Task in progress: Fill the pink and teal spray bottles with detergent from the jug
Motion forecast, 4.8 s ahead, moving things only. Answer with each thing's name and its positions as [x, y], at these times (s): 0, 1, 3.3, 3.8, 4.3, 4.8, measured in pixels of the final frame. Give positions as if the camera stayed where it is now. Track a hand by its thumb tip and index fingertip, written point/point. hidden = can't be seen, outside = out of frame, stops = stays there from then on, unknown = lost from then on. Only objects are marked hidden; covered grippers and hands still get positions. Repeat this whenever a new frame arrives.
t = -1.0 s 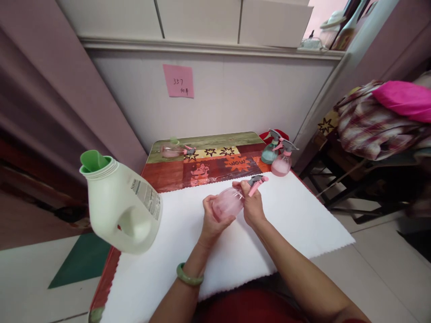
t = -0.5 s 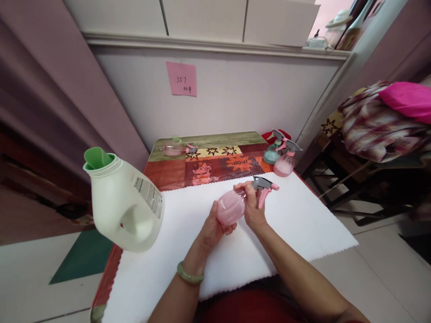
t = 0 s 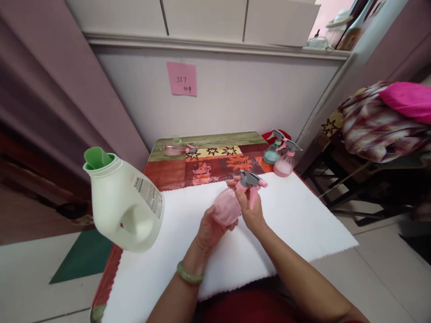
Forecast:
pink spray bottle with trigger head: [228, 205] [233, 204] [298, 180] stops
translucent pink bottle body: [174, 150] [174, 150] [178, 145] [193, 145] [235, 185] [242, 200]
gray and pink spray head with tube: [191, 149] [191, 149] [192, 148] [209, 143] [253, 169] [269, 172]
right hand: [238, 188]/[233, 182] [229, 220]/[238, 195] [223, 179]/[225, 187] [224, 179]/[225, 186] [242, 169]/[238, 171] [255, 164]/[252, 178]

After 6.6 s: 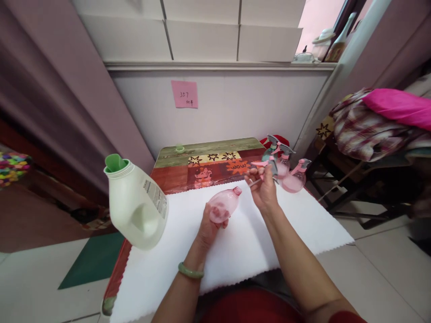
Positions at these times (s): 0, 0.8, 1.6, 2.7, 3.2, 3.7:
translucent pink bottle body: [224, 204] [213, 195] [232, 182] stops
gray and pink spray head with tube: [268, 167] [272, 189] stops
left hand: [209, 202]/[225, 206] [210, 201]/[214, 196] [239, 191]/[225, 181] [157, 230]/[107, 243] [144, 219]/[136, 225] unknown
right hand: [267, 164]/[258, 177] [273, 193]/[274, 191] [276, 194]/[274, 188] [260, 197]/[257, 194] [199, 204]/[197, 205] [198, 212]/[200, 192]

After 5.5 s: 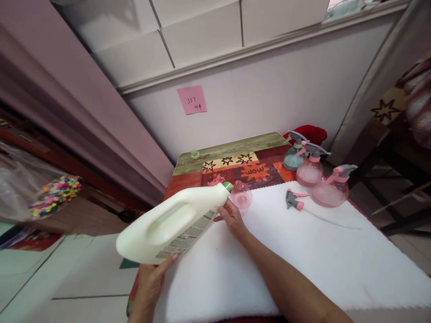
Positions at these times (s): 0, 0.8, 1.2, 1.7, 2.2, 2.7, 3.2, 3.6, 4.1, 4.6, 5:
white detergent jug with green spout: [175, 223] [175, 217] [173, 216] [172, 214] [171, 212] [170, 210] [169, 209] [168, 208] [168, 206] [167, 203] [168, 202]
left hand: [176, 252]/[167, 233] [175, 246]/[167, 229] [175, 245]/[165, 227] [174, 244]/[163, 227] [171, 242]/[158, 226] [171, 243]/[157, 224] unknown
right hand: [219, 208]/[215, 199] [222, 204]/[219, 198] [222, 204]/[220, 198] [223, 203]/[220, 196] [223, 203]/[220, 196] [212, 218]/[209, 206] [214, 213]/[211, 205] [213, 214]/[210, 211] [215, 211]/[213, 210] [217, 208]/[212, 209] [209, 222]/[208, 216]

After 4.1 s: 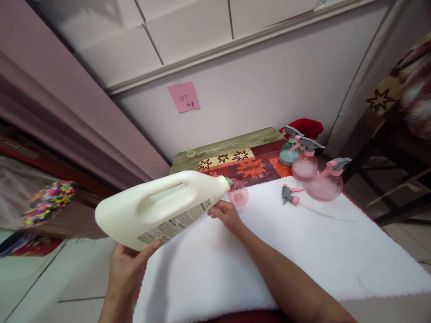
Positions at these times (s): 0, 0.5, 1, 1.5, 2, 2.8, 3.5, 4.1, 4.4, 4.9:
left hand: [160, 236]/[148, 221] [159, 234]/[145, 217] [159, 232]/[147, 216] [156, 234]/[144, 220] [155, 233]/[140, 217] [153, 231]/[141, 214] stops
right hand: [209, 211]/[208, 210] [211, 207]/[207, 209] [205, 222]/[204, 215] [205, 226]/[204, 218] [205, 226]/[204, 217] [206, 226]/[205, 217] [206, 226]/[205, 218] [206, 226]/[205, 218] [206, 226]/[204, 219] [215, 201]/[214, 194]

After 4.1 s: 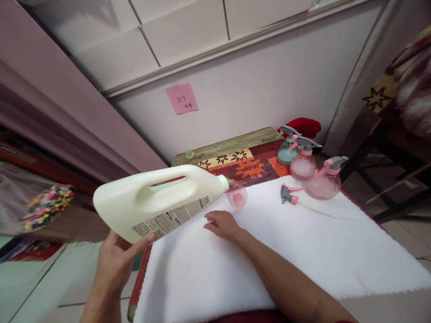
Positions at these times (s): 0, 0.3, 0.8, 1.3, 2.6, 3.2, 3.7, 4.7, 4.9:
right hand: [205, 227]/[204, 219] [205, 227]/[204, 220] [214, 202]/[213, 195] [216, 199]/[211, 197] stops

